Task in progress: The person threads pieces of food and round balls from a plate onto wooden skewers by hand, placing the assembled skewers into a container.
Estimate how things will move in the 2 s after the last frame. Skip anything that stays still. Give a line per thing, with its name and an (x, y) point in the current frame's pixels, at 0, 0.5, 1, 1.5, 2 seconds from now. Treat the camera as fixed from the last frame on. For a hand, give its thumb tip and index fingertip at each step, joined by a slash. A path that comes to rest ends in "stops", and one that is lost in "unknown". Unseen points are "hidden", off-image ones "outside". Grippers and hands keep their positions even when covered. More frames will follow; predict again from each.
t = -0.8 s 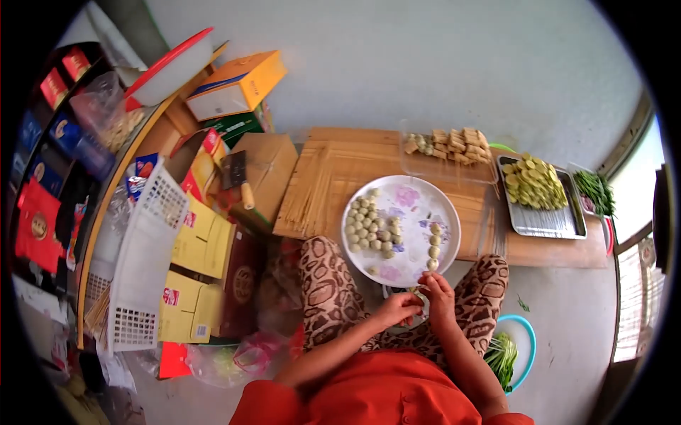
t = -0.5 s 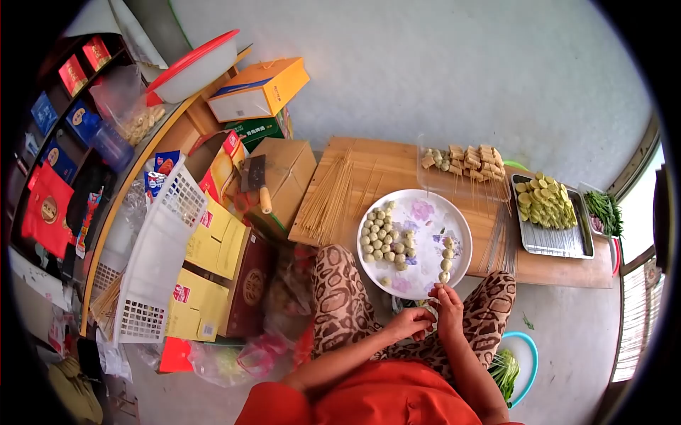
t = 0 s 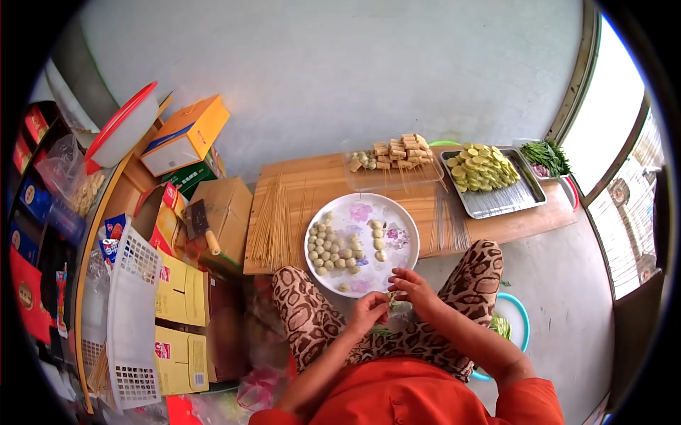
wooden skewer of round balls: (380, 250) (344, 208) (353, 192) (351, 175) (359, 162)
left hand: (387, 304)/(388, 302) (353, 258)/(353, 257) (358, 237)/(358, 236) (353, 214)/(353, 212) (354, 185)/(355, 184)
right hand: (398, 278)/(393, 272) (428, 229)/(419, 232) (433, 236)/(424, 237) (426, 237)/(419, 240) (434, 237)/(425, 240)

